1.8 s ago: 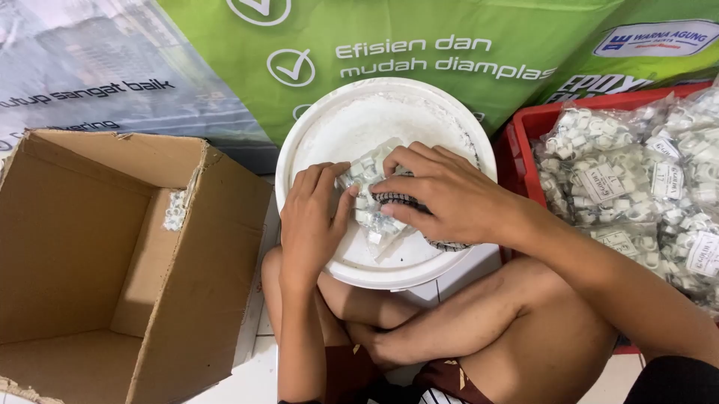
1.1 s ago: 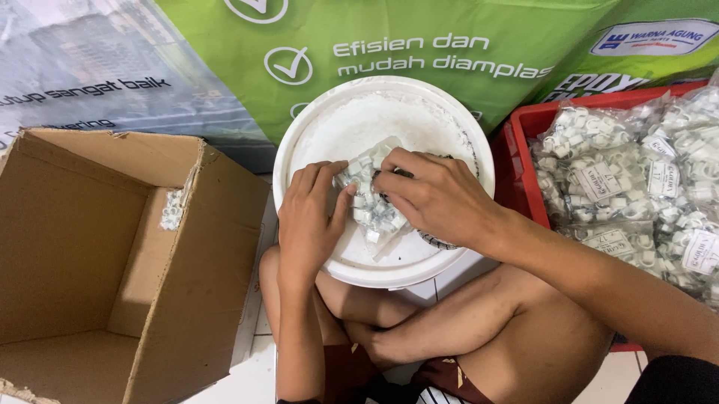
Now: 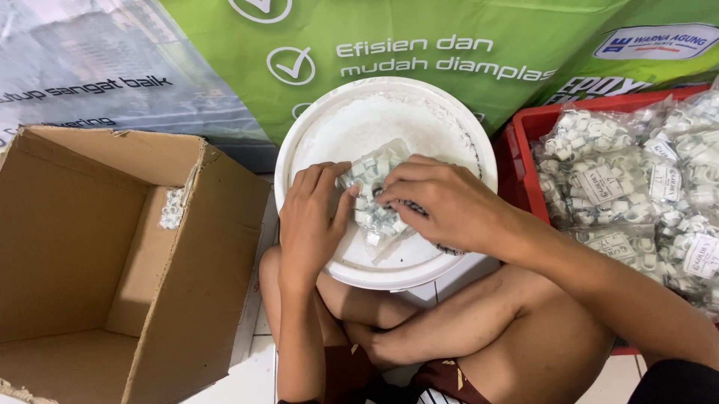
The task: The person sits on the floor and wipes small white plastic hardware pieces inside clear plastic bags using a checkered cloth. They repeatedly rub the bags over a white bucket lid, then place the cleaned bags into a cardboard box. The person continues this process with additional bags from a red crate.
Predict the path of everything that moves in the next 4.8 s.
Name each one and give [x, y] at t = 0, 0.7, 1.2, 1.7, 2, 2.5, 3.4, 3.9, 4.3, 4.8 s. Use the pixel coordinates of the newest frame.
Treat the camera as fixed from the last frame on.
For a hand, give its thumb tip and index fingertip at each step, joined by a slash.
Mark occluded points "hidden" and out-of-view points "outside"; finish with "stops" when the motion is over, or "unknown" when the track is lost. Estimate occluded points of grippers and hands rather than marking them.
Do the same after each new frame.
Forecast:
checkered cloth: [425, 211] [425, 184] [427, 180] [426, 179] [429, 178] [427, 180] [430, 179] [424, 189] [422, 194] [422, 200]
right hand: [394, 201]/[384, 204] [412, 184]/[378, 170] [402, 189]/[380, 189] [400, 180]/[380, 184] [404, 179]/[379, 183] [402, 192]/[382, 194] [409, 183]/[392, 185] [407, 199]/[393, 204] [405, 210]/[391, 213] [398, 228]/[383, 234]

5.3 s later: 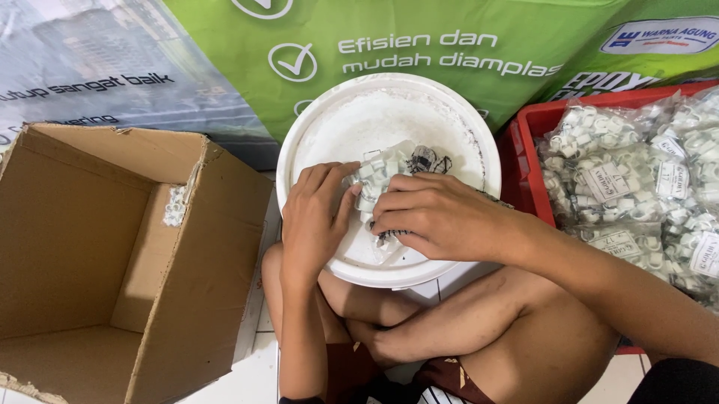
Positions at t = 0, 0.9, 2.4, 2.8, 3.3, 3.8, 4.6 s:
right hand: [398, 227]/[386, 232] [389, 249]/[376, 253] [386, 220]/[373, 220] [383, 215]/[375, 203] [392, 230]/[377, 216] [392, 224]/[379, 217] [397, 239]/[386, 232]

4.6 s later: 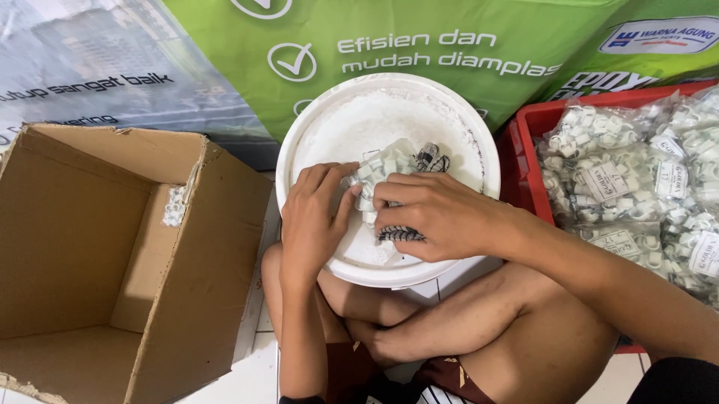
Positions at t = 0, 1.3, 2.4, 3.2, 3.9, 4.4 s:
right hand: [396, 239]/[385, 232] [401, 224]/[380, 223] [399, 231]/[378, 229] [398, 220]/[377, 211] [413, 229]/[389, 218] [412, 217]/[393, 203]

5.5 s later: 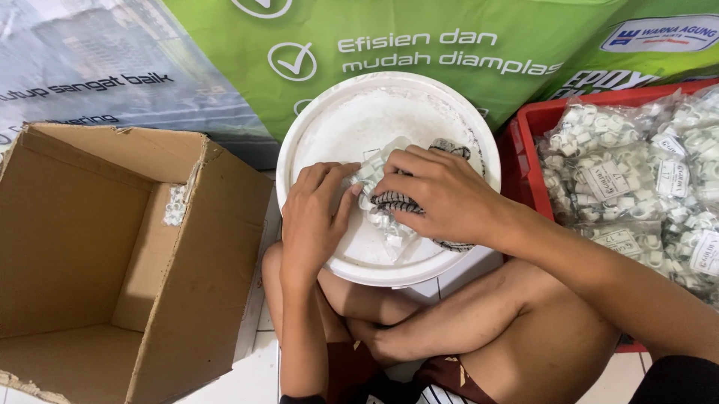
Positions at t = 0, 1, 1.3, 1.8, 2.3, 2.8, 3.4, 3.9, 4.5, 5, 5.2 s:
left hand: [356, 185]/[359, 168] [356, 185]/[359, 168] [352, 182]/[360, 169] [350, 182]/[362, 171] [351, 187]/[364, 175] [346, 189]/[361, 174] [333, 190]/[356, 170] stops
right hand: [398, 209]/[382, 193] [392, 240]/[377, 226] [390, 222]/[376, 210] [390, 214]/[377, 201] [392, 203]/[382, 193] [389, 201]/[374, 186] [390, 192]/[377, 181] [395, 201]/[374, 206] [388, 220]/[374, 229] [393, 226]/[378, 237] [391, 210]/[371, 216]

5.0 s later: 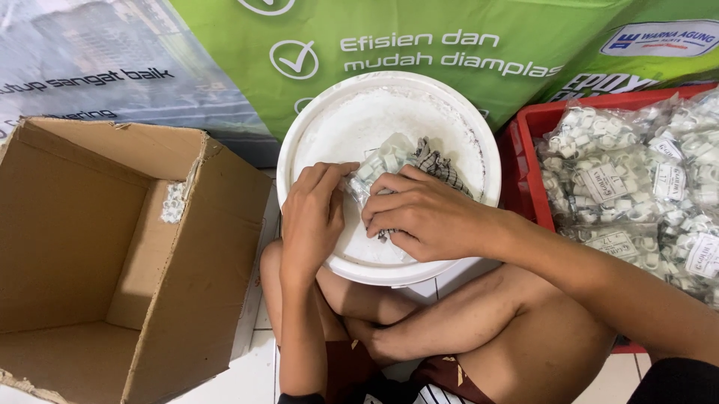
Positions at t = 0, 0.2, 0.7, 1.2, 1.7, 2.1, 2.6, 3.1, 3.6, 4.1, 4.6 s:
checkered cloth: [429, 190] [424, 188] [425, 193] [424, 198] [421, 193] [423, 193] [420, 191] [420, 194] [422, 195] [426, 204] [433, 210]
right hand: [393, 225]/[379, 237] [391, 210]/[372, 215] [395, 224]/[381, 234] [393, 219]/[380, 227] [388, 201]/[368, 197] [390, 206]/[367, 195] [391, 202]/[373, 187] [391, 208]/[377, 200] [393, 212]/[377, 201] [405, 231]/[385, 225] [418, 248]/[400, 241]

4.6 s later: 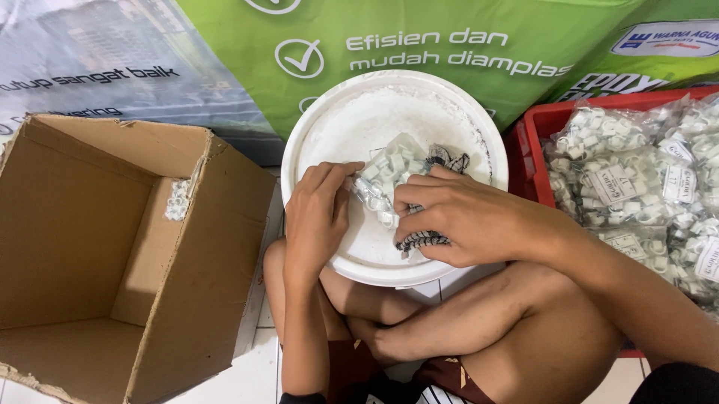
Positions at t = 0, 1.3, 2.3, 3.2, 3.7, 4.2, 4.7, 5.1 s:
checkered cloth: [438, 210] [450, 208] [453, 207] [446, 196] [471, 196] [479, 196] [476, 197] [454, 192]
right hand: [423, 249]/[405, 241] [441, 259]/[427, 251] [418, 199]/[409, 187] [416, 181]/[411, 167] [440, 171]/[438, 157] [450, 166]/[443, 151] [444, 170]/[437, 157] [418, 170]/[413, 158]

